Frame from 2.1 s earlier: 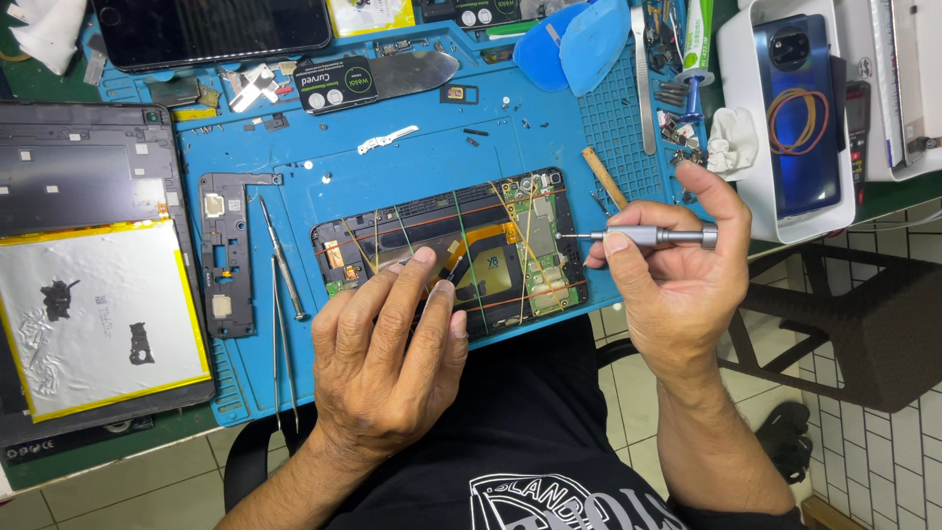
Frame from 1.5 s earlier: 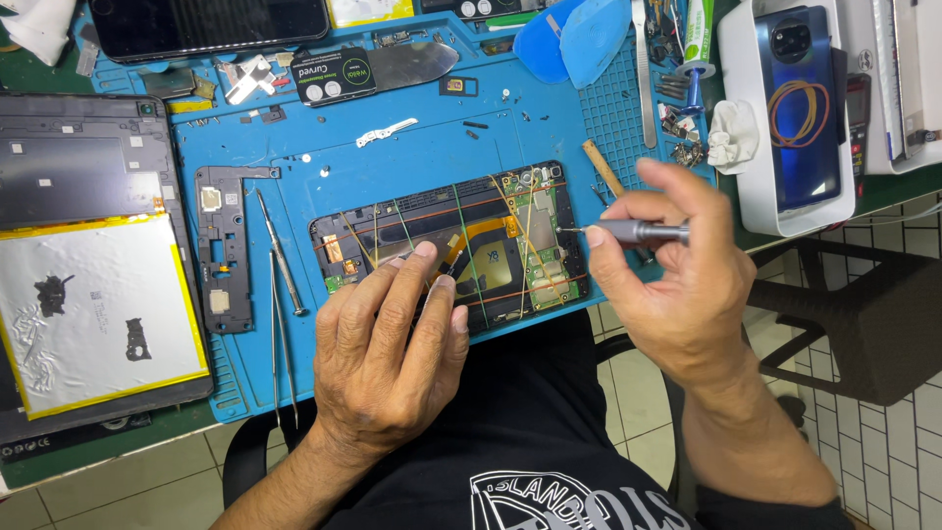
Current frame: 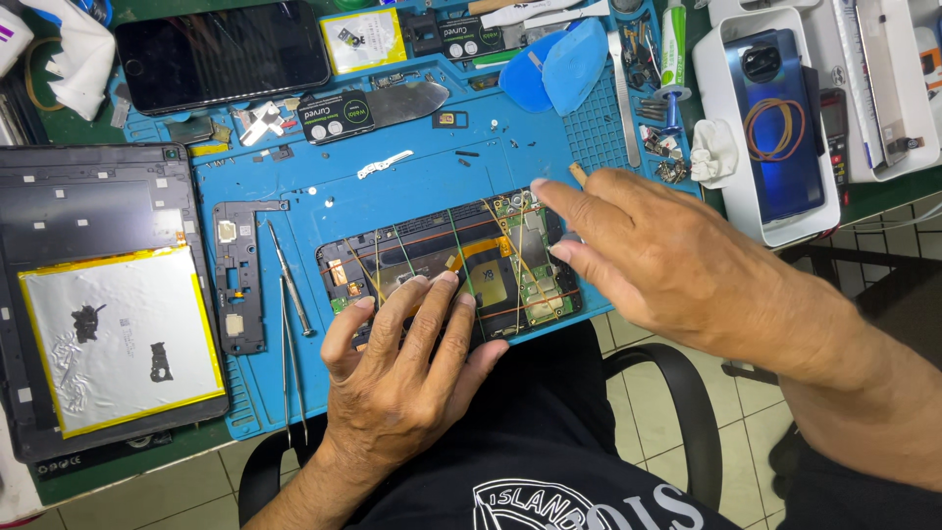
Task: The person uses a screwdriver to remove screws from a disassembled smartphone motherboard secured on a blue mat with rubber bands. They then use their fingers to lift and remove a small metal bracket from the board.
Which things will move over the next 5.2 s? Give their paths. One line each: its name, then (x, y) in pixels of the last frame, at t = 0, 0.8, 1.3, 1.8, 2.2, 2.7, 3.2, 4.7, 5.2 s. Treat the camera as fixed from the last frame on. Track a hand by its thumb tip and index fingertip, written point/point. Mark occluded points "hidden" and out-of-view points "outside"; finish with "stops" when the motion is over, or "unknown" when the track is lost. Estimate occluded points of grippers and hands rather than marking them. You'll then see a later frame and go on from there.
silver precision screwdriver: (571, 241) (575, 243) (612, 224) (621, 151) (582, 121) (581, 111) (586, 108) (611, 128) (618, 127)
right hand: (566, 254)/(544, 187) (568, 268)/(541, 174) (587, 247)/(591, 150) (583, 156)/(633, 69) (552, 125)/(595, 41) (551, 112)/(595, 28) (556, 109)/(602, 24) (585, 125)/(637, 42) (588, 126)/(646, 40)

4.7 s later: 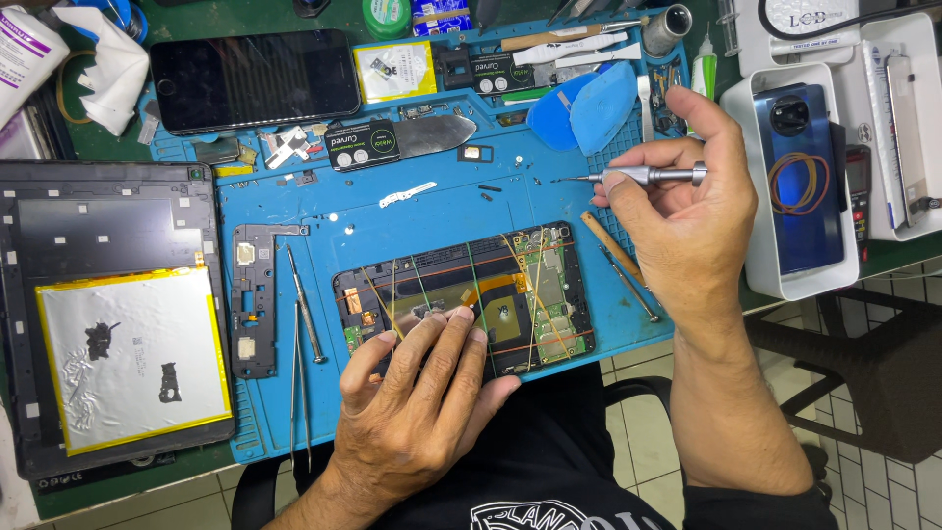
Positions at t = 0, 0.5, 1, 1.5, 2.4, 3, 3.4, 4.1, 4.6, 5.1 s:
silver precision screwdriver: (637, 177) (644, 177) (616, 249) (610, 247) (625, 209) (636, 194) (656, 186) (596, 182) (614, 205) (614, 246)
left hand: (520, 373)/(481, 338) (519, 373)/(480, 337) (518, 372)/(480, 338) (520, 371)/(479, 336) (504, 322)/(482, 305) (536, 196)/(537, 219) (531, 181)/(533, 192) (513, 369)/(483, 339) (497, 360)/(480, 342) (494, 353)/(478, 340)
right hand: (611, 172)/(669, 96) (614, 173)/(679, 95) (583, 251)/(641, 170) (580, 249)/(630, 172) (601, 203)/(653, 139) (610, 182)/(659, 122) (636, 169)/(692, 116) (570, 177)/(619, 111) (591, 198)/(643, 133) (590, 239)/(633, 184)

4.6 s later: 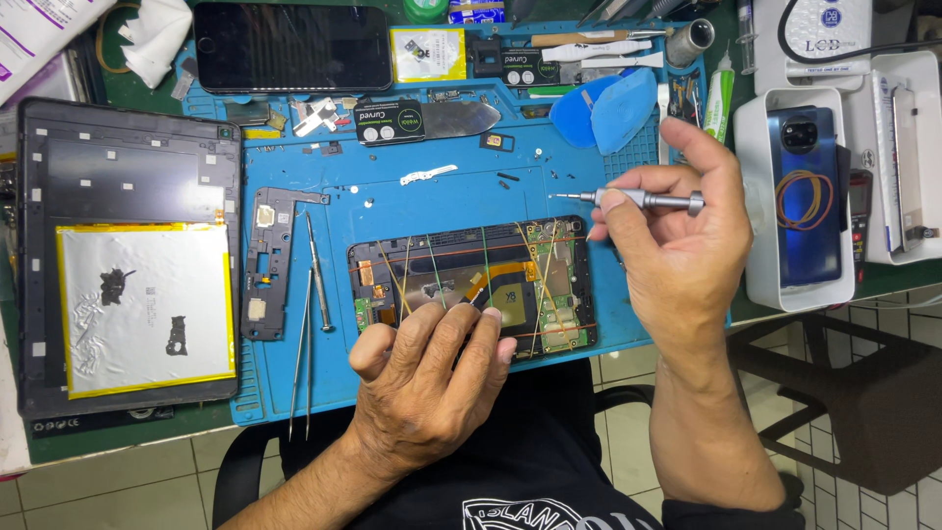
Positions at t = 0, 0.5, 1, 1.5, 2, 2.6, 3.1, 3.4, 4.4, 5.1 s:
silver precision screwdriver: (630, 199) (625, 240) (624, 239) (624, 241) (624, 244) (598, 239) (580, 230) (587, 225) (614, 168) (632, 189)
right hand: (609, 190)/(664, 131) (603, 231)/(649, 182) (601, 231)/(645, 181) (599, 235)/(646, 183) (598, 242)/(649, 186) (585, 242)/(586, 179) (570, 243)/(535, 176) (550, 238)/(556, 163) (587, 172)/(603, 98) (599, 189)/(618, 170)

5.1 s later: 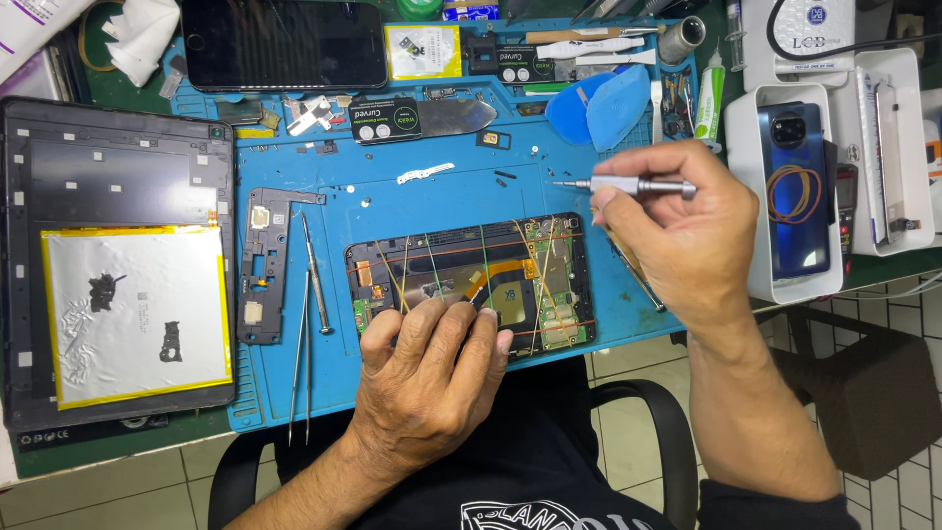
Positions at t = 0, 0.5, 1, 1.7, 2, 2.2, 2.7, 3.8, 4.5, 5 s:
silver precision screwdriver: (629, 185) (639, 229) (638, 229) (636, 224) (636, 223) (635, 223) (610, 202) (604, 205) (612, 160) (566, 139)
left hand: (506, 331)/(488, 320) (506, 330)/(489, 320) (506, 330)/(489, 320) (507, 331)/(489, 320) (507, 331)/(489, 320) (506, 334)/(489, 320) (508, 332)/(488, 321) (523, 339)/(495, 323) (531, 350)/(500, 325) (530, 350)/(499, 326)
right hand: (596, 186)/(615, 167) (612, 227)/(635, 218) (611, 226)/(635, 219) (613, 218)/(631, 214) (611, 218)/(633, 214) (611, 217)/(629, 212) (567, 211)/(587, 181) (570, 213)/(569, 151) (578, 169)/(594, 102) (535, 145)/(548, 102)

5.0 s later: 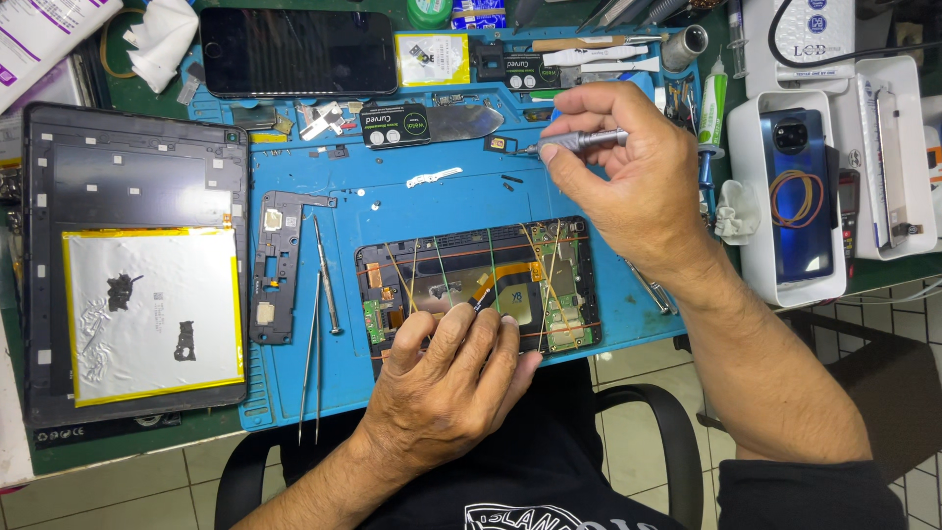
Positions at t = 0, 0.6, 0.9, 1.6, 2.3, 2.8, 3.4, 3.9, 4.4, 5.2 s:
silver precision screwdriver: (574, 143) (647, 208) (655, 253) (654, 247) (650, 246) (650, 246) (650, 243) (610, 235) (608, 217) (617, 216)
right hand: (544, 148)/(557, 106) (618, 209)/(641, 192) (633, 251)/(654, 244) (629, 237)/(648, 237) (627, 233)/(647, 234) (626, 233)/(646, 234) (622, 229)/(641, 229) (594, 236)/(593, 221) (569, 250)/(573, 161) (581, 227)/(590, 182)

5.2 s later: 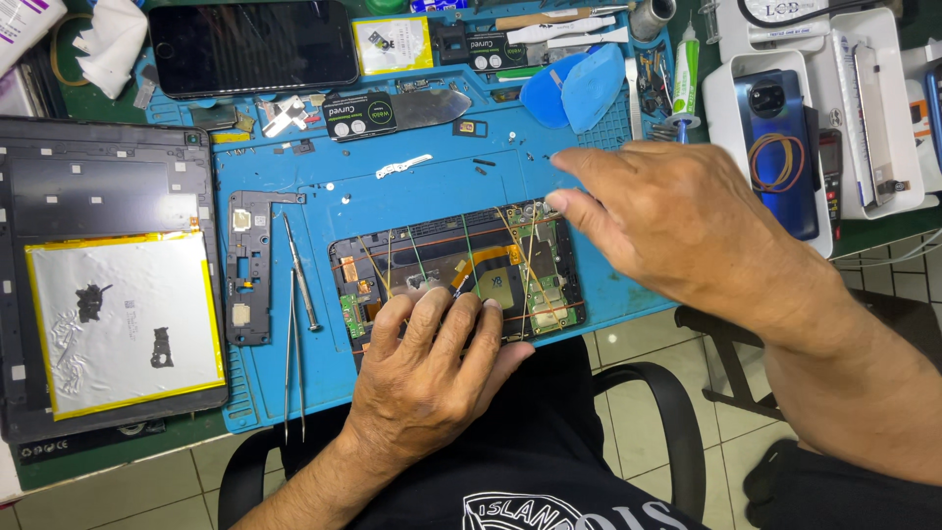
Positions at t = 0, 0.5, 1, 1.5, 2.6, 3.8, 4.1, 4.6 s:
silver precision screwdriver: (590, 191) (596, 191) (581, 195) (579, 203) (591, 183) (569, 185) (576, 187) (569, 196)
right hand: (555, 206)/(561, 159) (553, 205)/(560, 131) (547, 216)/(548, 139) (557, 222)/(538, 142) (568, 193)/(584, 179) (540, 205)/(542, 160) (562, 196)/(559, 171) (545, 211)/(553, 192)

